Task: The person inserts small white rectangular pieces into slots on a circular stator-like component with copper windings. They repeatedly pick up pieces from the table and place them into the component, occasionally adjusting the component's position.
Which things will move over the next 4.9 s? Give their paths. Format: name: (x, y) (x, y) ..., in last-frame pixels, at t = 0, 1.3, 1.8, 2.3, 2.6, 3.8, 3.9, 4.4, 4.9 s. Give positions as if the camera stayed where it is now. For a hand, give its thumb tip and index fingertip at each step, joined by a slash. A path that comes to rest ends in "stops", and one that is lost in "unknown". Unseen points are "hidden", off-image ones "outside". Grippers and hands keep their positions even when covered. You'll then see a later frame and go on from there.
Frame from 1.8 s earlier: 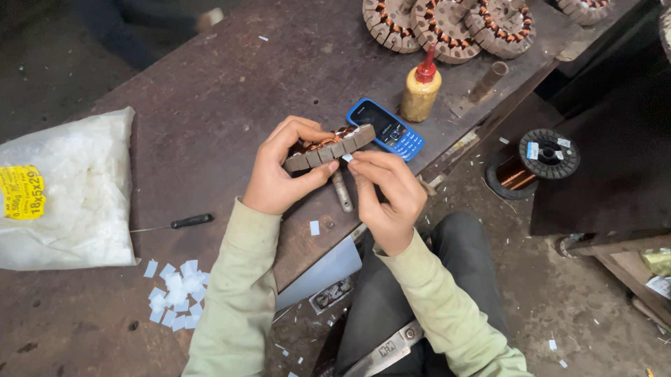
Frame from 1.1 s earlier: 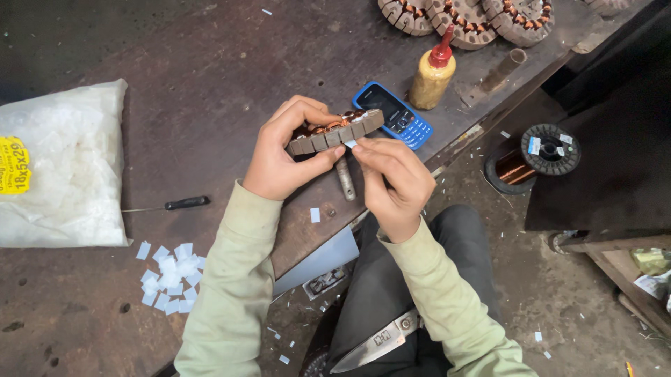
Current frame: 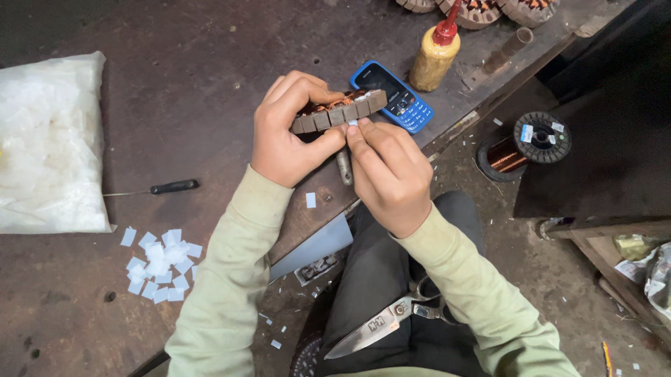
round stator with copper windings and shaft: (339, 112) (336, 124) (337, 122) (336, 125) (335, 124) (335, 128) stops
small white rectangular piece: (352, 124) hidden (346, 124) (355, 120) (354, 119) (352, 120) (352, 119) (353, 120) (337, 131)
left hand: (343, 126)/(330, 102) (344, 149)/(330, 107) (348, 154)/(334, 112) (346, 154)/(337, 115) (346, 156)/(332, 117) (334, 155)/(328, 114) (334, 153)/(327, 114) (337, 156)/(329, 116) (347, 157)/(322, 119)
right hand: (357, 142)/(352, 127) (335, 161)/(358, 101) (347, 161)/(361, 106) (342, 166)/(359, 106) (338, 170)/(358, 106) (353, 150)/(355, 112) (353, 149)/(353, 111) (350, 149)/(358, 110) (352, 156)/(353, 112)

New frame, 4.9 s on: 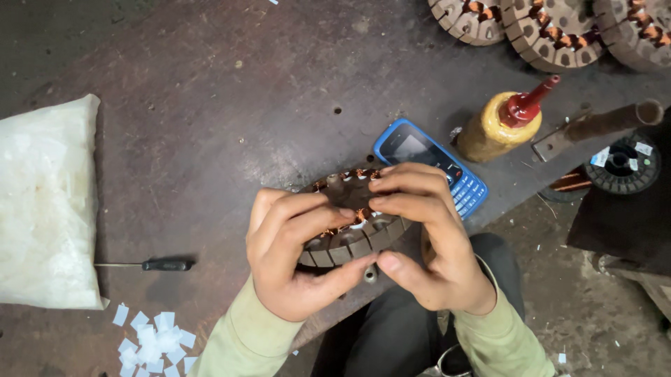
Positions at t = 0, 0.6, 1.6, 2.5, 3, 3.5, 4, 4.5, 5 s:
round stator with copper windings and shaft: (351, 220) (353, 220) (371, 208) (370, 207) (365, 204) (387, 188) (383, 167) (369, 171) (371, 171)
small white rectangular piece: (359, 224) (361, 229) (387, 209) (395, 196) (391, 194) hidden hidden hidden hidden
small white rectangular piece: (192, 364) (192, 364) (192, 364) (192, 364) (192, 364) (192, 364) (192, 364) (192, 364) (206, 363)
left hand: (370, 254)/(339, 216) (369, 250)/(336, 217) (370, 241)/(356, 200) (378, 240)/(367, 204) (379, 238)/(371, 203) (394, 200)/(383, 171) (391, 172)/(394, 154) (369, 180)/(367, 157) (370, 182)/(367, 158)
right hand: (377, 255)/(381, 202) (367, 261)/(385, 204) (381, 250)/(400, 197) (372, 263)/(401, 178) (366, 269)/(395, 178) (420, 220)/(428, 202) (217, 352)/(189, 324) (246, 376)/(203, 324) (245, 367)/(227, 364)

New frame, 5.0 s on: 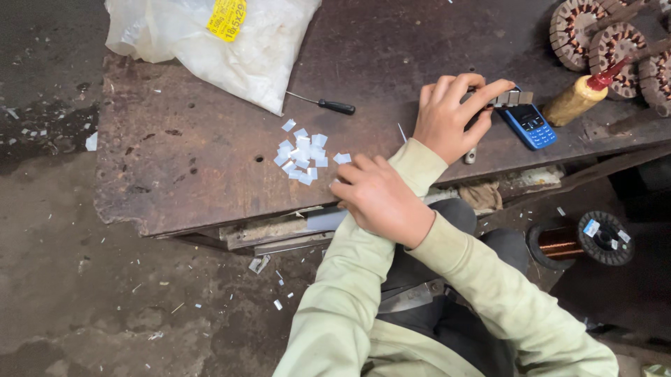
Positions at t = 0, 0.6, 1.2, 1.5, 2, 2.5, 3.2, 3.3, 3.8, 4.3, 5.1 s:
round stator with copper windings and shaft: (498, 98) (457, 100) stops
small white rectangular piece: (335, 181) outside (454, 25) (431, 37) (442, 38) (441, 45) (448, 30) (453, 32) (475, 26) (477, 33) (452, 28)
left hand: (485, 113)/(506, 84) (484, 57)/(483, 58) (420, 33)/(432, 27) (419, 29)/(421, 21) (429, 39)/(432, 35) (429, 44)/(430, 43) (444, 26)/(447, 18) (444, 29)/(445, 12) (470, 32)/(474, 19) (468, 35)/(472, 29) (448, 27)/(446, 28)
right hand: (345, 207)/(340, 195) (522, 7)/(530, 2) (437, 37)/(442, 31) (439, 42)/(442, 27) (443, 37)/(445, 34) (442, 48)/(444, 46) (451, 28)/(452, 27) (451, 26)/(450, 19) (477, 25)/(475, 25) (459, 21)/(455, 26) (462, 39)/(460, 32)

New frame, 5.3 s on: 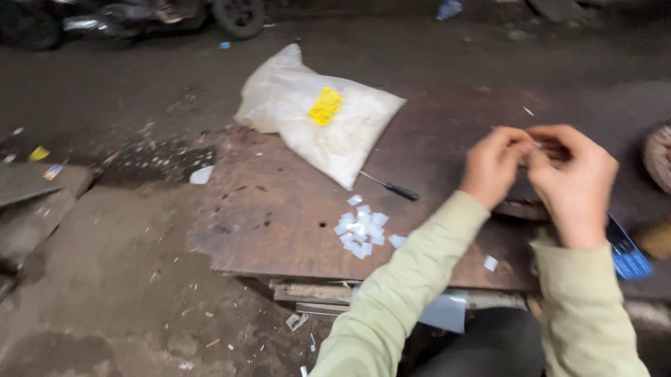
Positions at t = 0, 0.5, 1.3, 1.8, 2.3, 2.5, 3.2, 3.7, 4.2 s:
round stator with copper windings and shaft: (527, 207) (554, 217) (566, 225) (567, 226) (568, 225) (571, 225) stops
small white rectangular piece: (557, 149) (638, 175) (580, 243) (573, 245) (577, 242) (577, 242) (584, 241) (576, 242) (575, 242)
left hand: (526, 142)/(527, 143) (563, 231)/(562, 213) (556, 241)/(570, 217) (556, 243)/(567, 219) (557, 242)/(571, 218) (561, 240)/(573, 218) (566, 241)/(584, 218) (560, 246)/(575, 219) (575, 252)/(574, 219)
right hand: (535, 147)/(533, 135) (644, 189)/(661, 180) (582, 255)/(594, 251) (578, 259)/(587, 253) (575, 259)/(586, 248) (573, 259)/(584, 248) (575, 256)/(587, 241) (573, 269)/(578, 243) (598, 255)/(640, 227)

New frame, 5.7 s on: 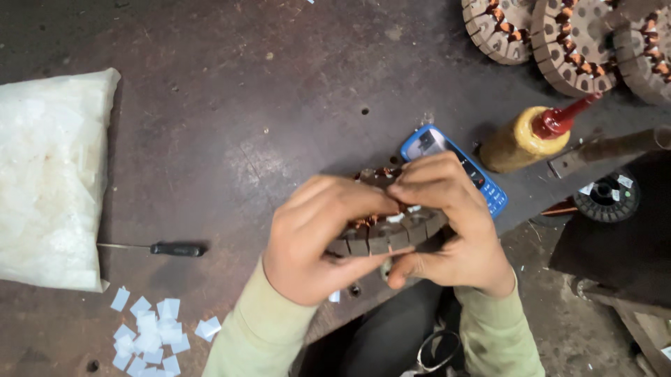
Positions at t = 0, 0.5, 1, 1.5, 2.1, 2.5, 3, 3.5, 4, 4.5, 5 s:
round stator with copper windings and shaft: (386, 218) (380, 228) (376, 232) (376, 229) (391, 240) (381, 252) (390, 212) (356, 229) stops
small white rectangular piece: (395, 218) (396, 206) (401, 207) (407, 203) hidden hidden hidden hidden hidden hidden hidden
small white rectangular piece: (213, 326) (213, 326) (213, 326) (213, 326) (213, 326) (234, 276) (263, 207) (297, 127) (299, 135) (282, 137) (274, 146)
left hand: (393, 247)/(383, 206) (375, 240)/(376, 205) (361, 256)/(376, 206) (370, 250)/(381, 205) (414, 219)/(408, 189) (412, 215)/(399, 189) (414, 191)/(398, 161) (306, 131)/(302, 101) (290, 137)/(289, 113) (277, 151)/(276, 138) (265, 158)/(264, 147)
right hand: (390, 285)/(401, 193) (399, 248)/(398, 193) (404, 244)/(402, 193) (410, 237)/(408, 190) outside outside/(223, 366) outside (296, 160)/(292, 144) (289, 158)/(289, 147) (290, 170)/(288, 160) (279, 176)/(275, 163)

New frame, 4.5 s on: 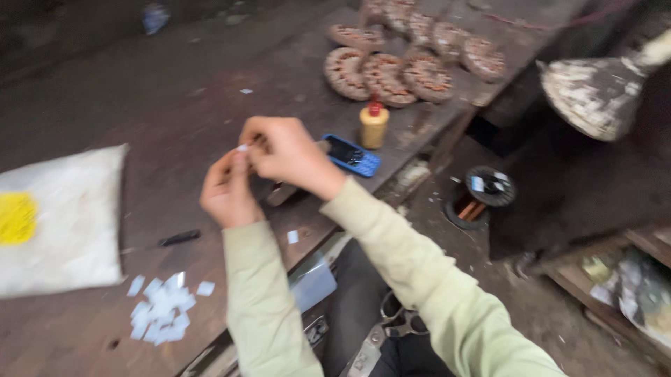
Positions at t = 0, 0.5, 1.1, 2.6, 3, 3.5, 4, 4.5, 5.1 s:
round stator with copper windings and shaft: (294, 182) (294, 182) (294, 182) (294, 182) (294, 182) (306, 165) stops
small white rectangular piece: (242, 149) (238, 157) (250, 143) (240, 149) (260, 117) (328, 175) (321, 175) stops
left hand: (240, 155)/(239, 150) (234, 159)/(232, 155) (246, 152)/(235, 138) (237, 155)/(238, 152) (289, 177)/(272, 157) (305, 183)/(293, 159) (307, 182)/(296, 158) (308, 181)/(300, 158) (310, 180)/(302, 157)
right hand: (249, 147)/(247, 144) (244, 157)/(241, 151) (253, 142)/(247, 134) (244, 158)/(233, 146) (267, 120)/(267, 112) (338, 177)/(338, 174) (330, 180)/(329, 175) (331, 182)/(327, 177) (327, 184)/(319, 174)

